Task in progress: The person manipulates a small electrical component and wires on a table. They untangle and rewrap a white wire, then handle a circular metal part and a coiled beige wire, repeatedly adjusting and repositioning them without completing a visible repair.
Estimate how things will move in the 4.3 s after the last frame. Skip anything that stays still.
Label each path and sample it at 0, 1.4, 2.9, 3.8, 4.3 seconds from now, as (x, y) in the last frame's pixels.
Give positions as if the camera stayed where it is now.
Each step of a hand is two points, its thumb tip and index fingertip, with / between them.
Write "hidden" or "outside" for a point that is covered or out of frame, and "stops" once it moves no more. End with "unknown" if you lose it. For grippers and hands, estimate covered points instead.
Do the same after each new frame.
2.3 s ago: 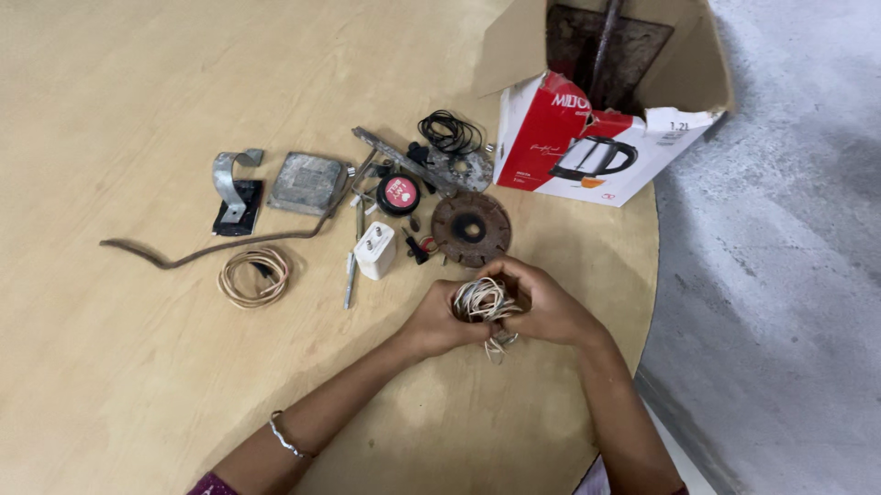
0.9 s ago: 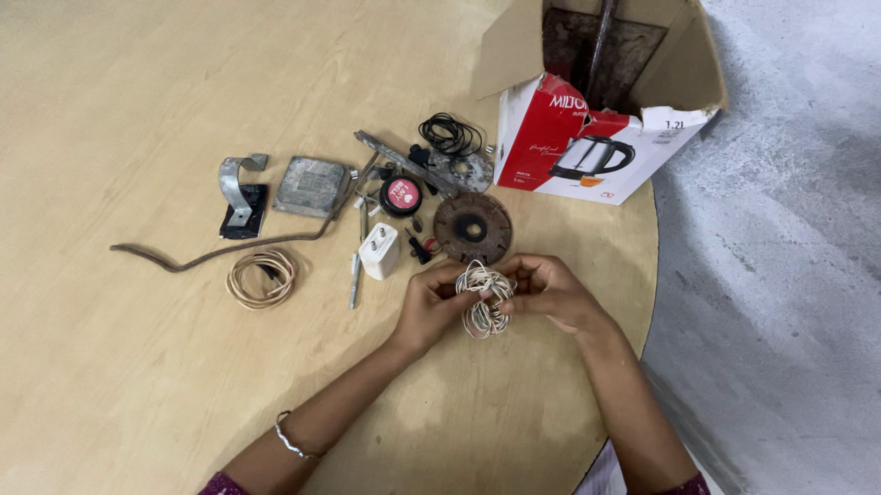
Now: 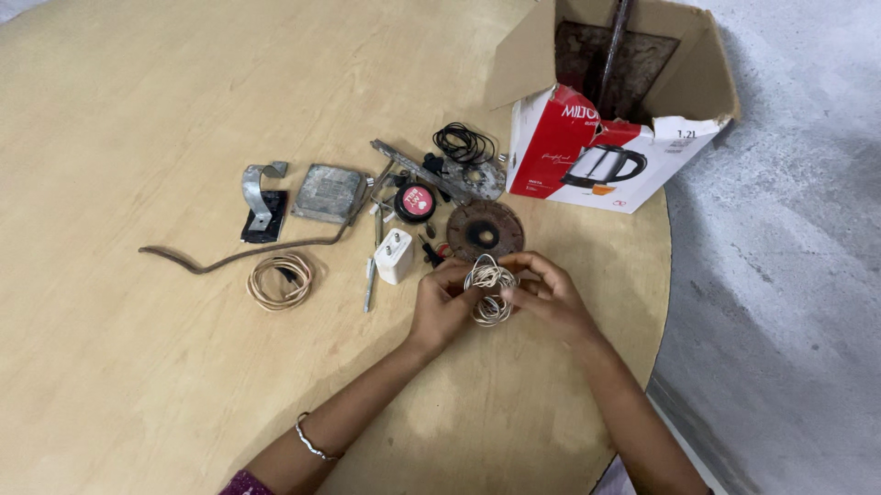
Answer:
left hand: (481, 290)/(490, 275) (493, 314)/(490, 251) (494, 301)/(498, 270) (504, 306)/(503, 265) (499, 292)/(502, 264)
right hand: (500, 297)/(499, 264) (497, 294)/(496, 258) (508, 280)/(514, 247) (508, 285)/(502, 257) (504, 293)/(502, 257)

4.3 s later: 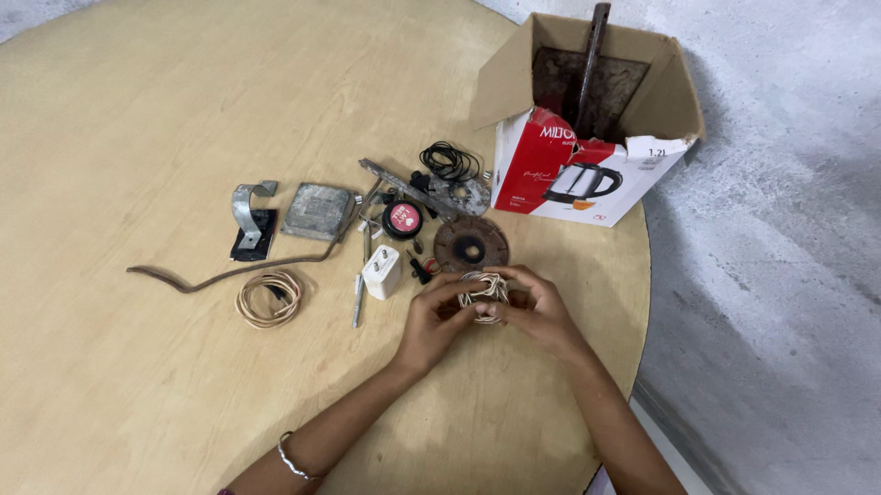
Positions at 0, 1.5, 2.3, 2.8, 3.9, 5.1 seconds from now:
short red and beige wire piece: (432, 265) (432, 265) (439, 284) hidden (439, 284) (433, 295)
left hand: (482, 306)/(485, 279) (472, 316)/(478, 305) (479, 324)/(470, 334) (448, 305)/(446, 302) (440, 285)/(445, 304) (424, 281)/(441, 298)
right hand: (487, 307)/(485, 272) (506, 225)/(501, 217) (440, 284)/(426, 269) (456, 293)/(444, 278) (449, 287)/(446, 299) (433, 282)/(435, 276)

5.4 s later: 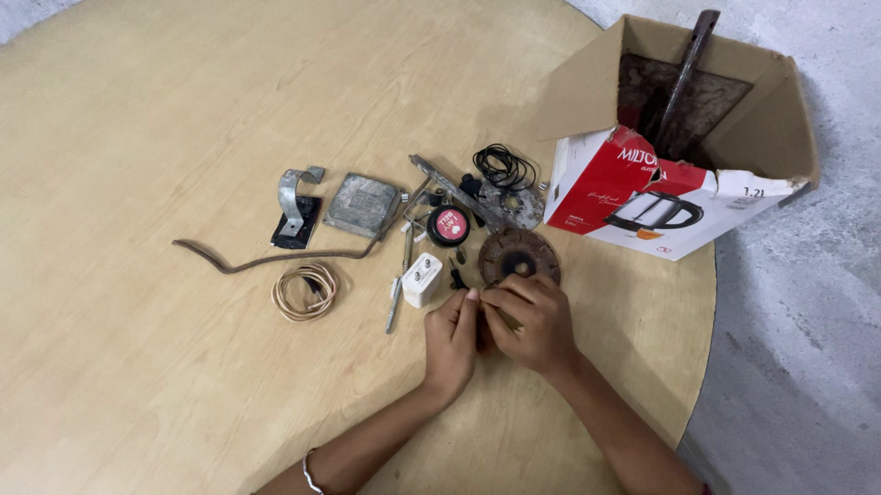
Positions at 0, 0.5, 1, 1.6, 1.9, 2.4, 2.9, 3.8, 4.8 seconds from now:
short red and beige wire piece: (480, 305) (491, 298) (493, 299) (511, 303) (510, 302) (508, 303) (516, 315) (513, 301) (518, 304)
left hand: (473, 291)/(486, 316) (500, 317)/(492, 344) (507, 334)/(499, 347) (508, 311)/(500, 316) (509, 309)/(504, 313) (503, 305)/(505, 314) (510, 312)/(512, 326) (512, 306)/(512, 328) (510, 300)/(513, 325)
right hand: (487, 301)/(488, 295) (491, 296)/(494, 289) (495, 307)/(501, 298) (521, 298)/(522, 301) (521, 302)/(516, 296) (517, 304)/(505, 292) (526, 305)/(511, 300) (520, 325)/(514, 313) (527, 305)/(514, 300)

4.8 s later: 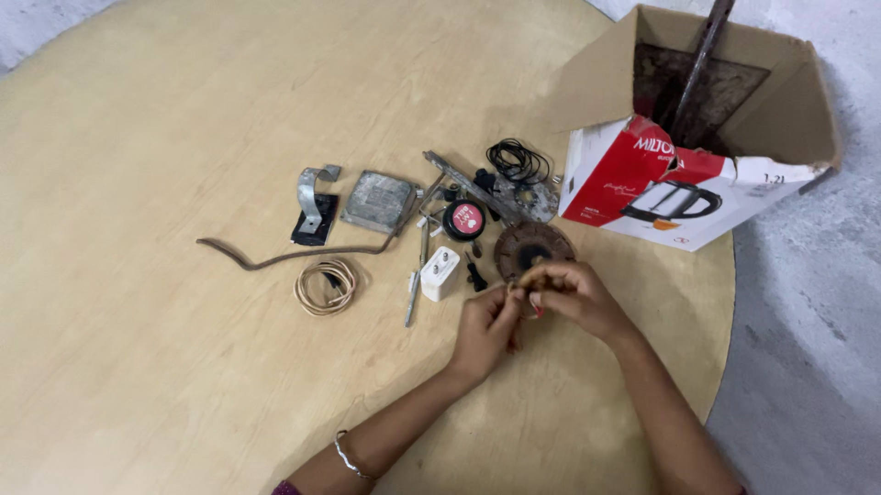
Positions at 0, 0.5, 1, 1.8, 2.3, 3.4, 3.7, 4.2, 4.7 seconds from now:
short red and beige wire piece: (527, 297) (518, 298) (524, 287) (528, 290) (525, 283) (496, 305) (505, 313) (515, 289) (502, 287)
left hand: (519, 293)/(523, 318) (514, 287)/(520, 312) (521, 297)/(534, 305) (520, 299)/(531, 306) (518, 294)/(520, 291) (494, 278)/(509, 320) (508, 281)/(518, 313) (509, 290)/(513, 317) (493, 278)/(502, 325)
right hand: (536, 298)/(523, 293) (526, 306)/(522, 298) (538, 265)/(537, 268) (535, 273)/(543, 268) (539, 261)/(539, 265) (510, 310)/(512, 312) (524, 295)/(520, 289) (522, 301)/(517, 305) (511, 306)/(515, 304)

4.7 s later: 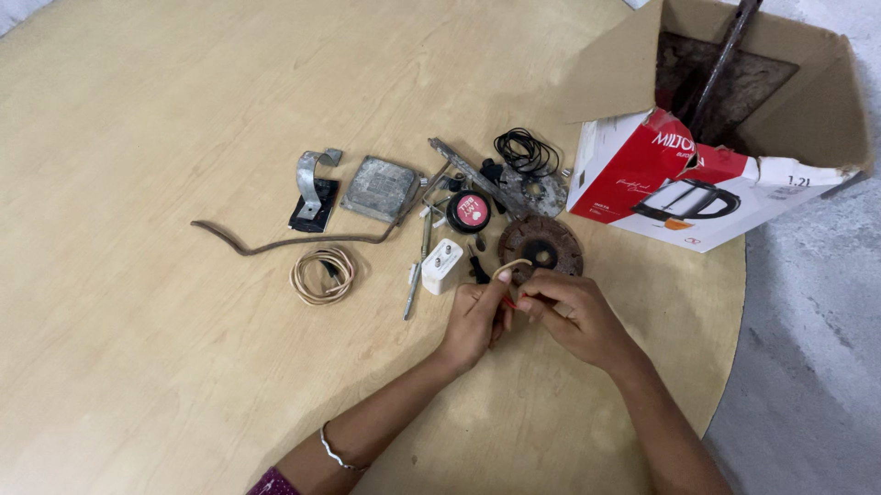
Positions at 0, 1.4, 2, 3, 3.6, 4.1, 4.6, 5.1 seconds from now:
short red and beige wire piece: (509, 283) (506, 280) (505, 285) (507, 297) (511, 296) (512, 303) (519, 317) (525, 281)
left hand: (501, 273)/(507, 322) (492, 264)/(500, 315) (494, 261)/(498, 311) (501, 270)/(499, 319) (510, 276)/(512, 319) (510, 278)/(503, 325) (524, 304)/(512, 334) (522, 295)/(526, 307)
right hand: (518, 304)/(522, 301) (510, 310)/(513, 282) (506, 312)/(511, 281) (506, 319)/(523, 304) (504, 327)/(515, 299) (507, 324)/(517, 302) (530, 300)/(519, 286) (545, 274)/(527, 265)

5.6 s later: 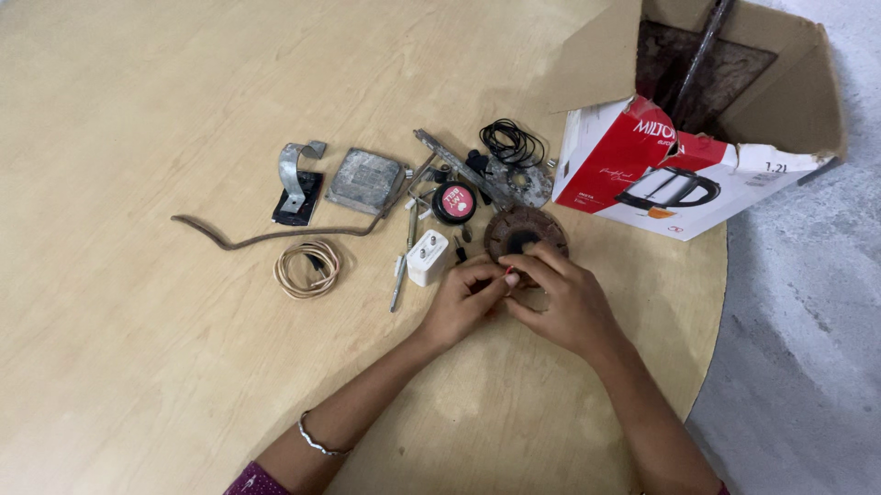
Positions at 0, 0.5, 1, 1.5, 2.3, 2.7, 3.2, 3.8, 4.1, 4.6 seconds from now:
left hand: (512, 279)/(513, 288) (509, 278)/(509, 288) (506, 275)/(508, 283) (497, 268)/(499, 289) (501, 272)/(505, 288) (501, 270)/(505, 286) (501, 269)/(505, 289) (497, 265)/(506, 285) (503, 273)/(511, 284) (507, 280)/(503, 284)
right hand: (507, 301)/(507, 259) (505, 299)/(510, 258) (508, 298)/(510, 262) (504, 290)/(502, 259) (503, 303)/(511, 263) (506, 295)/(509, 258) (502, 296)/(511, 263) (508, 290)/(509, 265) (509, 291)/(509, 256) (517, 287)/(507, 269)

